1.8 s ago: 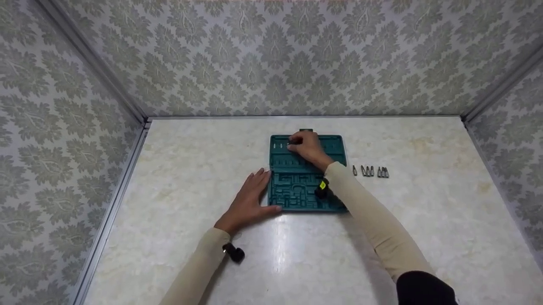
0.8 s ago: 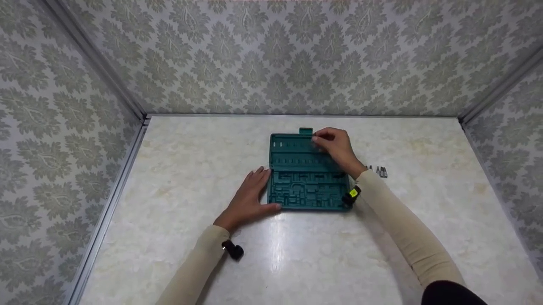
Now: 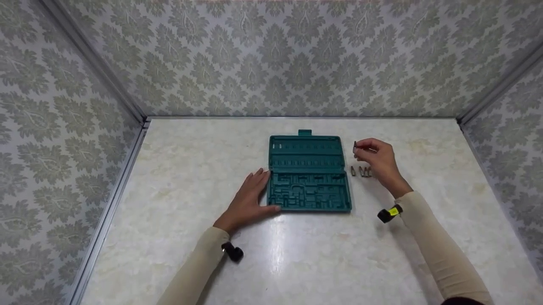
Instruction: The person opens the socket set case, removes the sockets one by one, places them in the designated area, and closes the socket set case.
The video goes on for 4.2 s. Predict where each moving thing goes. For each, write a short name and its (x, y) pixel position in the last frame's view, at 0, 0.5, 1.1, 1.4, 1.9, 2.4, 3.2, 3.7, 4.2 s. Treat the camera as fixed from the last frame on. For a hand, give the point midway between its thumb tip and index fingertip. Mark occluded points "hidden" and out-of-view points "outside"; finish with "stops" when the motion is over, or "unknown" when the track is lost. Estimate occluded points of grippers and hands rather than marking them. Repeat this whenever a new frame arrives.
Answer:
small silver bit socket: (355, 146) (378, 151) (390, 163) (392, 169) (391, 173) stops
right hand: (349, 146) (370, 152) (383, 163) (385, 168) (384, 172) (383, 171) (385, 164) (363, 156) (341, 154)

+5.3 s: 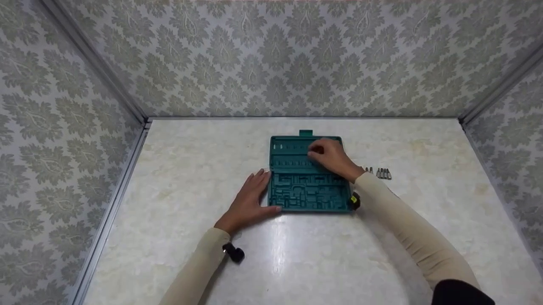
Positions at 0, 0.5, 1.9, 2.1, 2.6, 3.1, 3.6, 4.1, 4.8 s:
small silver bit socket: (282, 147) (282, 147) (281, 145) (281, 145) (282, 144) (292, 139) (306, 148) (323, 153) (355, 162)
right hand: (303, 150) (284, 147) (276, 144) (276, 143) (276, 143) (287, 139) (301, 148) (317, 153) (350, 161)

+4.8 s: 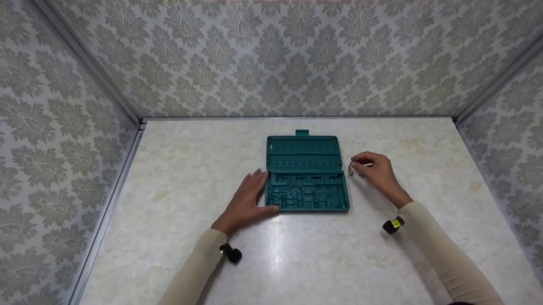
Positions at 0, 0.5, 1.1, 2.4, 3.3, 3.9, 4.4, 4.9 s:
small silver bit socket: (351, 161) (377, 162) (395, 171) (388, 172) hidden hidden (388, 173) (388, 173)
right hand: (346, 160) (370, 162) (389, 169) (383, 171) (378, 166) (350, 159) (323, 154) (303, 151)

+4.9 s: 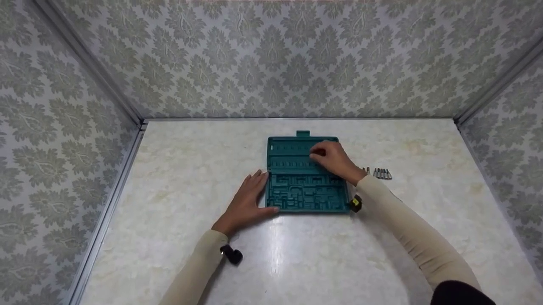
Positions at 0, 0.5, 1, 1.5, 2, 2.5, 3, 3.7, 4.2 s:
small silver bit socket: (271, 147) (271, 147) (271, 147) (271, 147) (272, 147) (271, 145) (283, 140) (321, 146) (352, 149)
right hand: (304, 152) (285, 149) (272, 147) (267, 146) (267, 145) (266, 143) (277, 140) (315, 146) (346, 148)

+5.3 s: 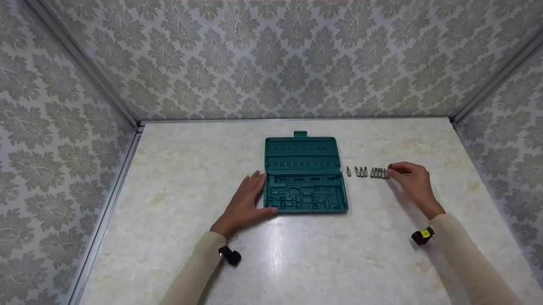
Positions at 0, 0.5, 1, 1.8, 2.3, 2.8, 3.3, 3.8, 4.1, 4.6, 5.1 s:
right hand: (382, 167) (386, 172) (384, 172) (384, 172) (379, 162) (357, 152) (339, 144) (330, 140) (327, 140) (328, 137) (328, 134)

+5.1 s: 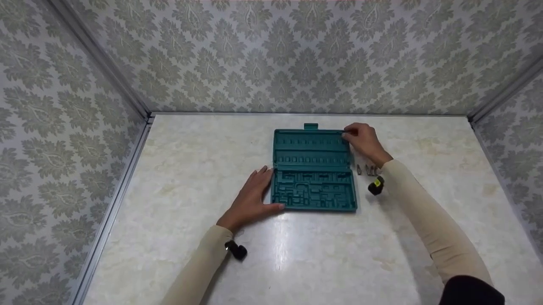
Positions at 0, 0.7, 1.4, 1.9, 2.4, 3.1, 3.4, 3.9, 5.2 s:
green plastic socket set case: (313, 170) (313, 169) (314, 170) (315, 174) (314, 181) (315, 185) (316, 186) (316, 185) (313, 181)
left hand: (277, 184) (276, 184) (276, 184) (276, 184) (276, 183) (271, 181) (265, 176) (272, 176) (274, 179)
right hand: (339, 131) (346, 125) (353, 132) (354, 142) (355, 158) (352, 175) (352, 179) (351, 182) (346, 190)

